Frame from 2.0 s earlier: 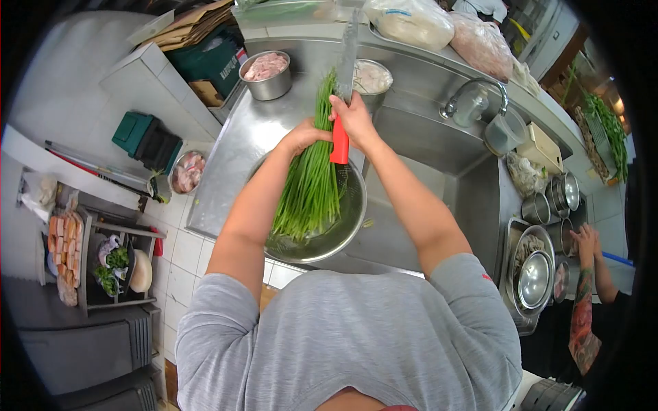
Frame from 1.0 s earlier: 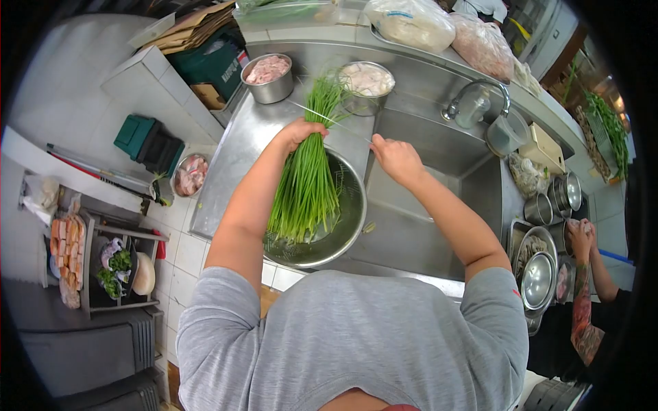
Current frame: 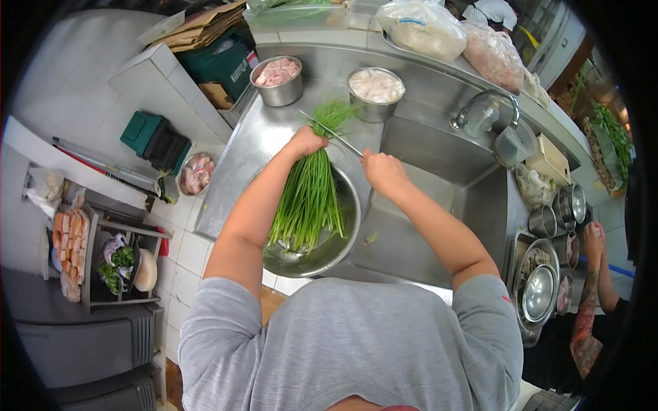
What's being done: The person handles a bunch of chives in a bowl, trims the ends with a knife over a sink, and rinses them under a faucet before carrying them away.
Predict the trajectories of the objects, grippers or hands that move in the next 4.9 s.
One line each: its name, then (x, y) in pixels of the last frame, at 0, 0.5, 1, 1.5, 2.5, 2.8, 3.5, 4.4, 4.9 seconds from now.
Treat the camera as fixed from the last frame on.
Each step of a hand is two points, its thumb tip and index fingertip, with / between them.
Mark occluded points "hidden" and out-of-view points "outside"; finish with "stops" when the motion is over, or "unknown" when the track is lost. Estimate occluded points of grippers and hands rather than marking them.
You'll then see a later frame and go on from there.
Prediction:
red-handled knife: (352, 149) (346, 147) (355, 150) (368, 153) (363, 155) (363, 157) (354, 156) (364, 141) (363, 155)
left hand: (327, 143)/(322, 140) (325, 142)/(319, 144) (327, 144)/(319, 143) (332, 148)/(329, 146) (332, 145)/(329, 139) (336, 147)/(332, 136) (325, 132)/(321, 134) (341, 149)/(334, 140) (342, 149)/(338, 136)
right hand: (365, 160)/(371, 161) (358, 160)/(362, 161) (363, 162)/(368, 163) (381, 165)/(381, 167) (377, 169)/(374, 169) (373, 172)/(373, 175) (363, 171)/(366, 172) (370, 151)/(370, 155) (371, 164)/(371, 172)

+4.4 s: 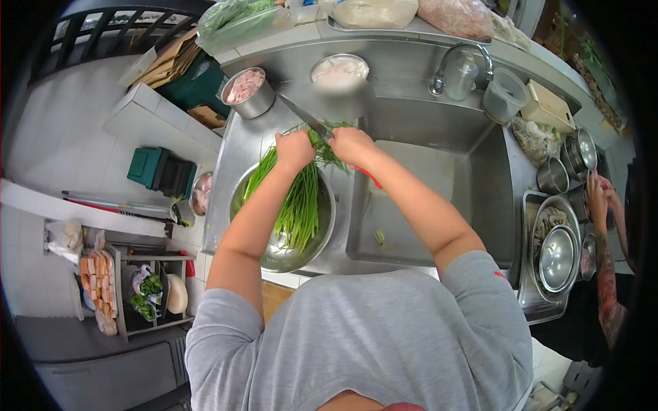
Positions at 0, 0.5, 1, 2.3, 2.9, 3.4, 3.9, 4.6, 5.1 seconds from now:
red-handled knife: (326, 135) (330, 148) (335, 153) (336, 173) (336, 169) (341, 161) (346, 153) (375, 168) (467, 215)
bunch of chives: (296, 190) (295, 193) (294, 189) (293, 187) (294, 186) (294, 186) (286, 190) (273, 184) (273, 184)
left hand: (311, 147)/(303, 140) (311, 147)/(305, 135) (306, 141)/(300, 132) (301, 135)/(299, 128) (301, 136)/(301, 130) (307, 137)/(304, 126) (287, 140)/(268, 134) (332, 140)/(302, 130) (420, 126)/(427, 109)
right hand: (334, 143)/(337, 146) (339, 156)/(344, 163) (336, 153)/(339, 160) (331, 156)/(335, 175) (331, 155)/(335, 172) (331, 143)/(338, 163) (343, 159)/(350, 161) (373, 172)/(375, 177) (464, 223)/(464, 223)

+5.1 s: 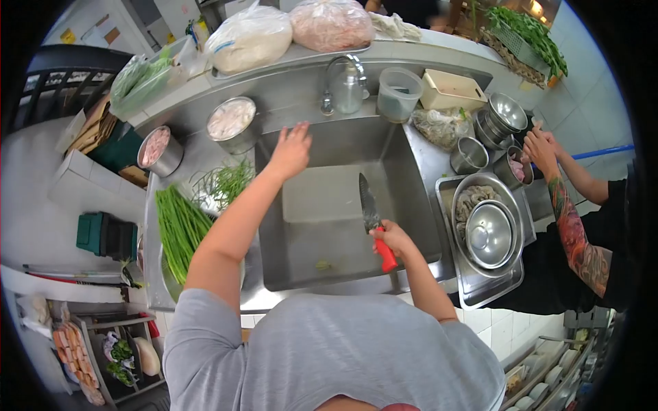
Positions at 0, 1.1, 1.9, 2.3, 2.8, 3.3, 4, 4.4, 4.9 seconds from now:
red-handled knife: (374, 223) (359, 117) (339, 144) (213, 134) (109, 222) (141, 245) (156, 246) hidden hidden
chive trimmings: (227, 183) (227, 183) (227, 183) (227, 183) (227, 183) (227, 183) (220, 189) (193, 156) (290, 149)
left hand: (303, 152)/(307, 134) (377, 79)/(369, 80) (341, 126)/(329, 120) (179, 124)/(169, 123) (88, 232)/(86, 235) (142, 277)/(139, 278) (170, 289)/(166, 287) (176, 272)/(155, 267) (244, 197)/(206, 212)
right hand: (371, 232)/(373, 231) (360, 117)/(353, 113) (342, 139)/(344, 150) (328, 112)/(328, 112) (329, 101)/(328, 102) (224, 198)/(225, 162) (199, 202)/(198, 199) (185, 158)/(190, 153) (288, 133)/(288, 134)

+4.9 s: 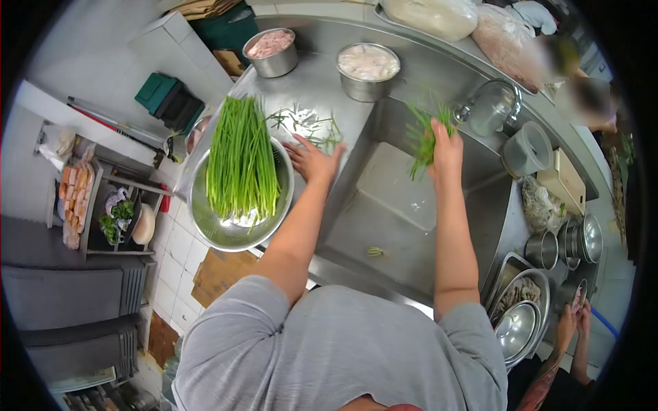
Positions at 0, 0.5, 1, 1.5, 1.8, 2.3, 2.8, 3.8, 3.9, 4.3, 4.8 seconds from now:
chive trimmings: (427, 136) (455, 216) (454, 232) (562, 212) (605, 192) (560, 175) stops
left hand: (341, 145)/(293, 136) (313, 98)/(289, 104) (335, 105)/(319, 99) (323, 126)/(317, 129) (328, 142)/(320, 144) (418, 156)/(408, 161) (611, 165)/(603, 159) (553, 185)/(548, 180) (545, 180)/(541, 174) (543, 186)/(538, 180) (561, 194)/(559, 193)
right hand: (435, 120)/(433, 120) (462, 206)/(460, 204) (459, 221)/(457, 218) (577, 200)/(572, 197) (617, 187)/(614, 187) (563, 167)/(566, 176) (606, 186)/(602, 194) (568, 219)/(570, 219) (564, 222)/(564, 221) (578, 206)/(576, 205) (564, 229)/(563, 230)

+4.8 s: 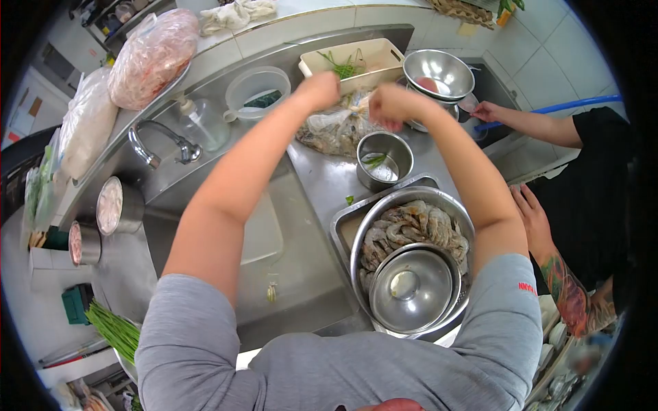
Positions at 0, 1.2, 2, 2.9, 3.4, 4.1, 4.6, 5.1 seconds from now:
chrome faucet: (156, 136) (156, 136) (172, 137) (151, 146) stops
left hand: (335, 91)/(335, 93) (217, 130)/(228, 133) (171, 157)/(183, 164) (182, 293)/(161, 294) (172, 320)/(151, 322) (166, 319)/(154, 304) (172, 315)/(157, 307) (172, 309)/(160, 305)
right hand: (374, 119)/(376, 120) (306, 44)/(307, 40) (204, 131)/(217, 128) (206, 195)/(207, 194) (156, 275)/(157, 273) (162, 301)/(160, 295) (254, 101)/(259, 102) (328, 26)/(341, 35)

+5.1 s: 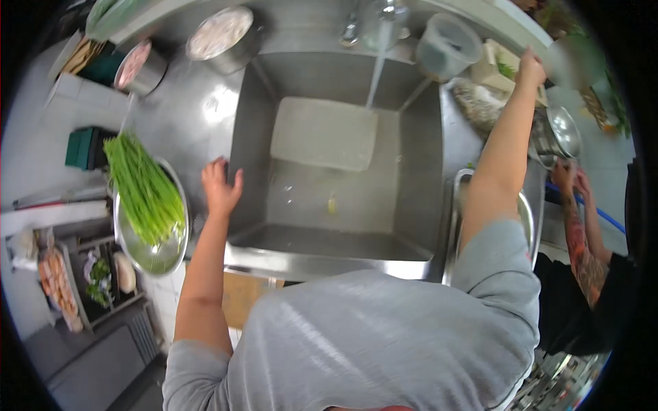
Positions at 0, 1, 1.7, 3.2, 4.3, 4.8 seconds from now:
large steel bowl: (152, 217) (152, 217) (152, 217) (152, 217) (152, 217) (165, 208)
left hand: (238, 172)/(226, 162) (233, 169)/(225, 159) (233, 169)/(225, 159) (386, 40)/(386, 47) (226, 227)/(221, 215) (134, 254)/(139, 254)
right hand: (530, 46)/(529, 55) (342, 188)/(343, 185) (283, 170)/(287, 169) (397, 59)/(398, 68) (350, 146)/(349, 136) (347, 157)/(347, 145)

